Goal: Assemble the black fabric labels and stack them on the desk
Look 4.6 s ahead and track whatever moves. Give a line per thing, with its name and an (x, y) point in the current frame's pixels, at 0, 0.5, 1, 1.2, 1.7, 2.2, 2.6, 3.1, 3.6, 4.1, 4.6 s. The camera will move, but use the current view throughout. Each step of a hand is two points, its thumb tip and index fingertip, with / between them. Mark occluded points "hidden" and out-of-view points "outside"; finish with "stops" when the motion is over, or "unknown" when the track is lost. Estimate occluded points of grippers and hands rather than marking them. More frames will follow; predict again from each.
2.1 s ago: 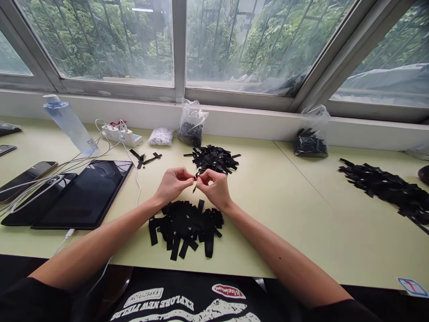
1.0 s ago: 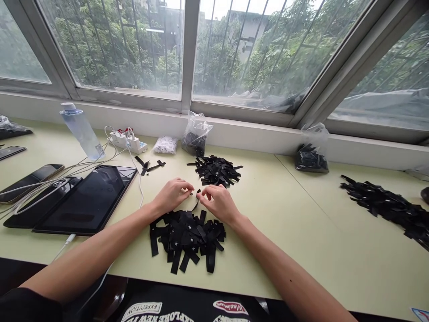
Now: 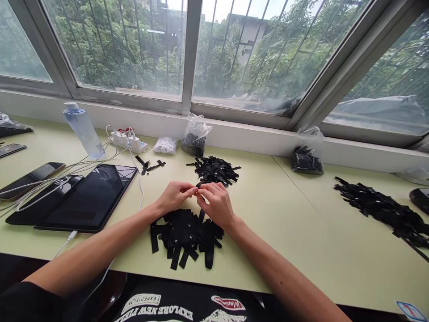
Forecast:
left hand: (198, 190)/(199, 195) (198, 190)/(203, 190) (193, 184)/(195, 184) (194, 184)/(195, 187) (195, 187)/(197, 186) (196, 187)/(197, 189) (197, 190)/(199, 189) (197, 192)/(200, 190) (192, 190)/(193, 190) (192, 193)/(191, 195) (195, 186)/(197, 187)
right hand: (200, 194)/(197, 197) (198, 194)/(194, 190) (200, 195)/(195, 196) (200, 195)/(197, 198) (202, 190)/(199, 190) (200, 190)/(199, 190) (198, 191)/(198, 191) (199, 190)/(199, 187) (204, 188)/(201, 187) (203, 192)/(200, 193) (201, 192)/(198, 195)

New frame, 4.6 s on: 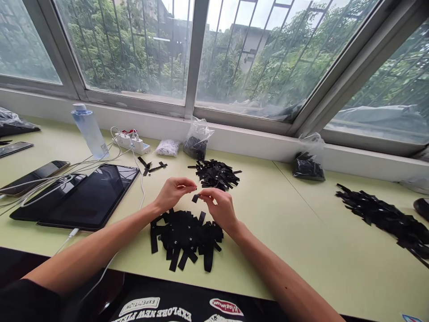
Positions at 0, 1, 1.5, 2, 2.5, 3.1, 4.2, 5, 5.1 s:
black fabric strip: hidden hidden hidden hidden (211, 231) (211, 211) (202, 200) (202, 195) (200, 193)
left hand: (196, 189)/(197, 190) (199, 195)/(202, 194) (200, 197)/(204, 195) (197, 200)/(203, 200) (195, 196)/(201, 196) (188, 179)/(194, 174) (200, 197)/(204, 196) (200, 197)/(202, 197) (200, 196)/(200, 196)
right hand: (202, 195)/(198, 197) (205, 193)/(199, 193) (206, 194)/(201, 195) (231, 179)/(231, 168) (219, 246)/(212, 234) (212, 217)/(212, 218) (202, 198)/(204, 208) (206, 197)/(199, 195) (206, 197)/(199, 189)

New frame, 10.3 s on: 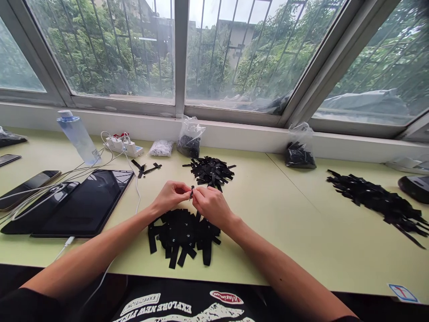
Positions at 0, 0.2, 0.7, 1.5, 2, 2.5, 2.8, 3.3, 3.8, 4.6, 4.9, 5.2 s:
black fabric strip: (192, 192) (193, 192) (193, 188) (190, 194) (190, 200) (193, 196) (192, 192) (184, 185) (186, 185) (192, 190) stops
left hand: (194, 195)/(194, 196) (194, 196)/(194, 197) (192, 195)/(193, 197) (189, 195)/(193, 197) (192, 198)/(195, 196) (193, 188)/(195, 193) (195, 191)/(197, 193) (187, 182)/(187, 183) (187, 185)/(190, 182) (192, 190)/(196, 186) stops
right hand: (196, 197)/(198, 202) (194, 197)/(197, 202) (194, 194)/(195, 199) (197, 193)/(193, 189) (195, 195)/(195, 197) (198, 190)/(193, 189) (197, 188)/(192, 187) (191, 197)/(189, 197) (199, 192)/(196, 197) (196, 189)/(196, 190) stops

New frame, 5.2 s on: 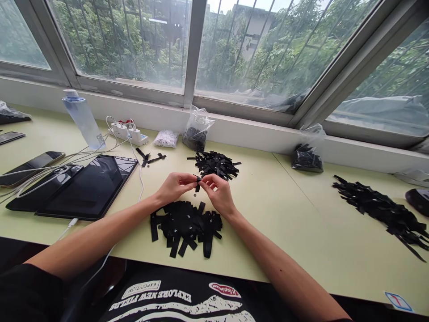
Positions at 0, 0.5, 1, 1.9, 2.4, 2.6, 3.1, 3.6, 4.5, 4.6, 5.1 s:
black fabric strip: (198, 183) (199, 181) (210, 180) (216, 176) (209, 179) (204, 182) (201, 183) (201, 184) (199, 183) (200, 182) (220, 171)
small metal buckle: (195, 194) (195, 194) (195, 194) (195, 196) (199, 184) (200, 182) (199, 184) hidden hidden hidden hidden
left hand: (198, 185)/(200, 182) (199, 186)/(202, 181) (196, 178)/(200, 173) (196, 196)/(196, 197) (200, 185)/(201, 186) (199, 183)/(201, 183) (199, 184)/(201, 184) (199, 184)/(201, 185) (199, 186)/(200, 186) (199, 186)/(200, 185) (199, 189)/(201, 189)
right hand: (200, 182)/(201, 184) (200, 181)/(197, 180) (211, 177)/(209, 175) (212, 182)/(212, 181) (207, 186)/(208, 184) (203, 187)/(205, 186) (200, 184)/(203, 186) (202, 183)/(202, 186) (201, 187)/(199, 188) (201, 186)/(199, 186) (223, 169)/(217, 162)

